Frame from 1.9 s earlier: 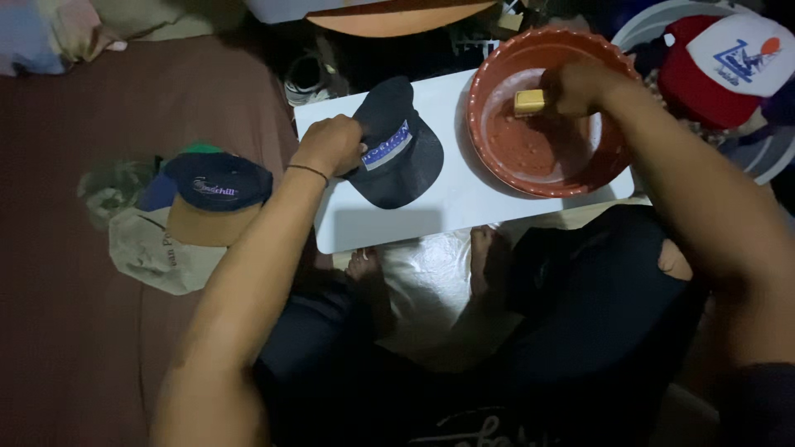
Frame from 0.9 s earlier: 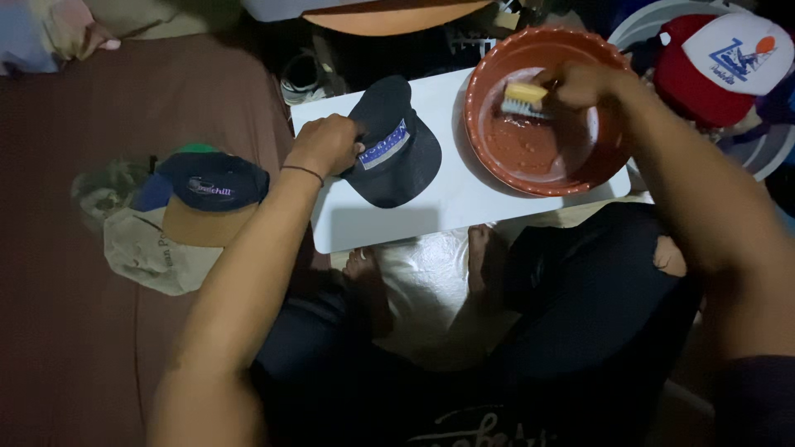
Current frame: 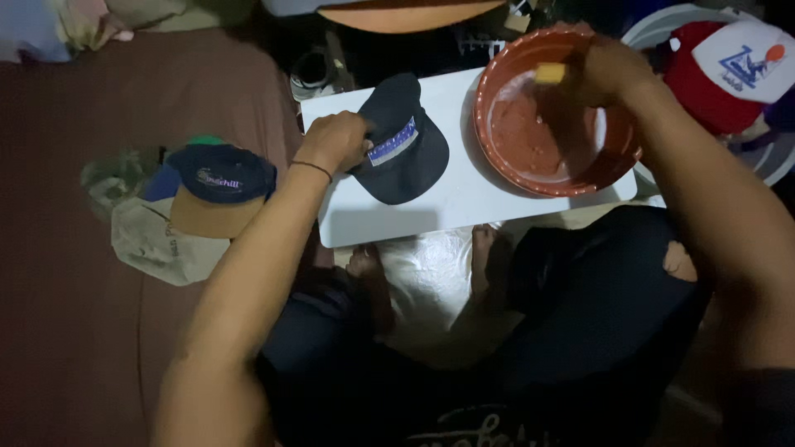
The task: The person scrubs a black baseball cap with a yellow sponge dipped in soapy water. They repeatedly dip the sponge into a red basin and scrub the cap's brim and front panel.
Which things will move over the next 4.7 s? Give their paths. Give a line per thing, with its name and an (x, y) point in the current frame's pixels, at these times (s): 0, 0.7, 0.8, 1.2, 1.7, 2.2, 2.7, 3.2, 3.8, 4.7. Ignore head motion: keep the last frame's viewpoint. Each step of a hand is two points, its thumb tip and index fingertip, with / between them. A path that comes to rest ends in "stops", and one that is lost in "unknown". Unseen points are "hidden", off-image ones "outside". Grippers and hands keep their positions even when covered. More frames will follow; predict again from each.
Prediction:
yellow scrub brush: (551, 75) (549, 63) (547, 68) (448, 126) (408, 177) (408, 171) (407, 159) (406, 169) (398, 188) (381, 199)
left hand: (367, 144)/(357, 141) (364, 148)/(373, 130) (365, 156)/(352, 139) (360, 146)/(355, 145) (364, 180)/(366, 136) (364, 177)/(366, 135) (365, 177)/(363, 138) (365, 181)/(367, 141) (361, 178)/(365, 144) (360, 174)/(365, 141)
right hand: (560, 88)/(552, 56) (579, 86)/(580, 77) (543, 82)/(572, 66) (496, 137)/(483, 119) (423, 191)/(429, 178) (424, 188)/(427, 172) (422, 184)/(416, 148) (412, 188)/(415, 154) (408, 211)/(406, 186) (394, 216)/(386, 191)

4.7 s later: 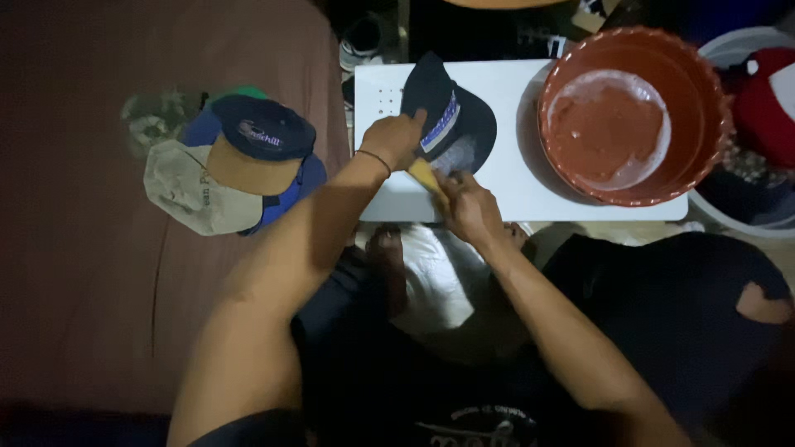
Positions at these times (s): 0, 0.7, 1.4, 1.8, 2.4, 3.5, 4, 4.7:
black baseball cap with blue and white patch: (445, 118) (446, 129) (461, 119) (452, 118) (449, 120) (450, 118) (439, 118) (436, 119)
yellow scrub brush: (427, 179) (466, 160) (483, 162) (485, 157) (471, 170) (482, 159) (483, 152) (470, 166)
left hand: (410, 150)/(421, 117) (405, 147)/(428, 116) (431, 141)/(465, 109) (418, 194)/(426, 170) (411, 204)/(421, 171) (471, 191)/(437, 159) (456, 181)/(425, 159) (438, 180)/(415, 153)
right hand: (438, 199)/(434, 172) (470, 182)/(477, 153) (482, 184)/(492, 157) (477, 182)/(485, 158) (471, 188)/(478, 166) (482, 180)/(493, 162) (483, 172)/(492, 152) (473, 183)/(479, 163)

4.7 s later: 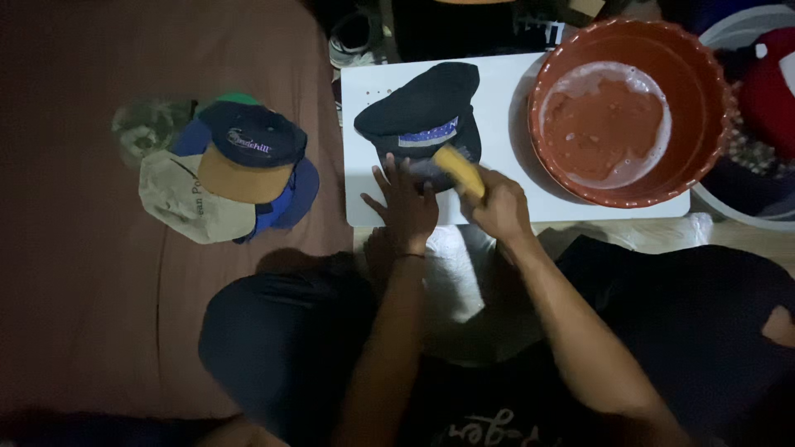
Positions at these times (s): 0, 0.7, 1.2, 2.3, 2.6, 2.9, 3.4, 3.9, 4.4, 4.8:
yellow scrub brush: (460, 171) (459, 174) (476, 160) (463, 193) (481, 168) (486, 156) (477, 153) (450, 181) (451, 164) (454, 177)
left hand: (428, 185)/(404, 159) (427, 185)/(380, 158) (423, 190)/(386, 158) (425, 187)/(389, 160) (420, 189)/(388, 157) (420, 187)/(389, 156) (422, 189)/(392, 158) (422, 189)/(391, 158) (441, 196)/(417, 172) (445, 197)/(407, 167)
right hand: (462, 189)/(469, 168) (463, 192)/(464, 167) (480, 181)/(486, 156) (471, 212)/(464, 184) (485, 189)/(487, 159) (488, 180)/(495, 149) (476, 175)/(482, 155) (457, 197)/(457, 166) (457, 186)/(464, 166) (456, 199)/(455, 169)

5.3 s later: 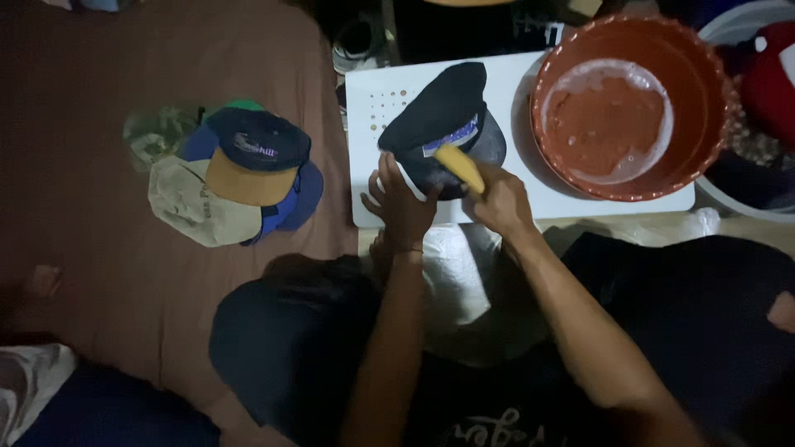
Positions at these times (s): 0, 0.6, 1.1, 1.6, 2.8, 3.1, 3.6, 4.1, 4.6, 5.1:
black baseball cap with blue and white patch: (446, 128) (449, 121) (441, 125) (433, 129) (420, 130) (418, 133) (400, 129) (415, 132) (416, 133) (421, 134)
yellow scrub brush: (460, 168) (454, 181) (462, 170) (468, 182) (459, 179) (449, 200) (451, 200) (458, 192) (466, 187) (470, 191)
left hand: (441, 183)/(388, 153) (412, 174)/(396, 169) (414, 174)/(397, 175) (419, 182)/(403, 189) (418, 184)/(409, 197) (411, 185)/(406, 198) (411, 174)/(368, 163) (396, 188)/(383, 175) (400, 186)/(384, 175) (393, 185)/(381, 168)
right hand: (463, 190)/(466, 163) (461, 201)/(458, 172) (468, 194)/(471, 171) (481, 207)/(475, 171) (466, 205)/(466, 171) (464, 222)/(455, 194) (457, 214)/(450, 184) (461, 206)/(457, 175) (471, 205)/(464, 175) (477, 211)/(470, 180)

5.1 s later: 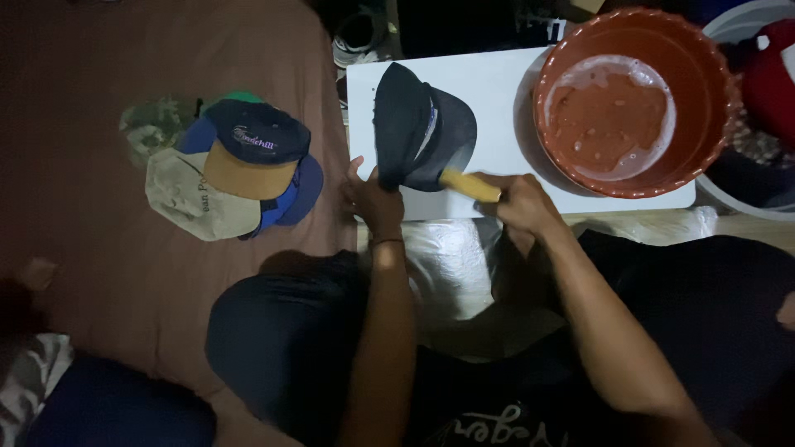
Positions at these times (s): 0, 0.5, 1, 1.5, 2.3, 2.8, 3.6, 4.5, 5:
black baseball cap with blue and white patch: (421, 128) (420, 130) (429, 138) (433, 143) stops
yellow scrub brush: (471, 186) (464, 182) (457, 162) (461, 164) (439, 203) (453, 123) (446, 193) (433, 208) (458, 137)
left hand: (392, 180)/(380, 163) (394, 180)/(383, 169) (416, 185)/(408, 174) (422, 189)/(416, 182) (420, 190)/(417, 179) (421, 187)/(417, 178) (416, 183)/(415, 180) (427, 181)/(421, 178) (421, 185)/(418, 175)
right hand: (477, 206)/(470, 175) (473, 202)/(468, 169) (462, 183)/(462, 165) (462, 199)/(474, 189) (428, 236)/(443, 227) (451, 149)/(468, 106) (438, 232)/(451, 221) (420, 247)/(434, 259) (456, 164)/(470, 157)

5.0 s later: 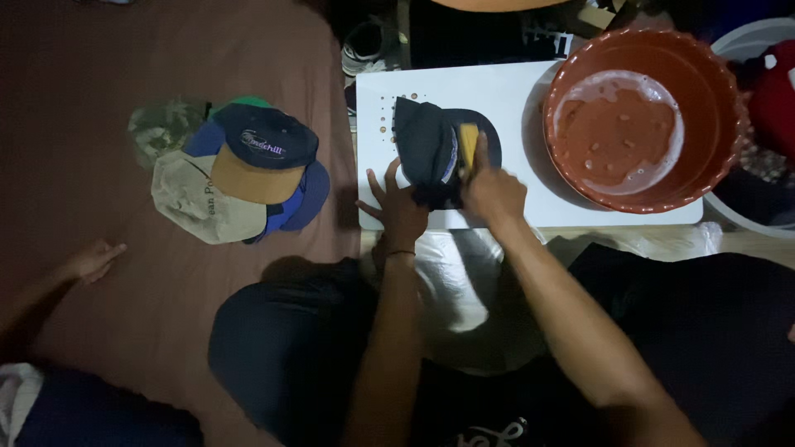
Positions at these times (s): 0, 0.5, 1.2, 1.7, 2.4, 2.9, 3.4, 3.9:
black baseball cap with blue and white patch: (443, 153) (438, 158) (441, 152) (434, 138) (431, 145) (430, 151) (435, 159) (434, 162)
yellow scrub brush: (470, 148) (436, 105) (459, 208) (473, 169) (640, 67) (625, 107) (611, 108) (642, 80)
left hand: (430, 194)/(428, 184) (429, 193)/(426, 182) (429, 193)/(424, 184) (438, 174)/(413, 155) (413, 163)/(381, 151) (410, 166)/(394, 158) stops
right hand: (467, 175)/(480, 167) (447, 117)/(447, 98) (454, 231)/(482, 206) (469, 187)/(486, 164) (645, 81)/(637, 47) (638, 127)/(645, 120) (622, 134)/(634, 120) (649, 92)/(647, 95)

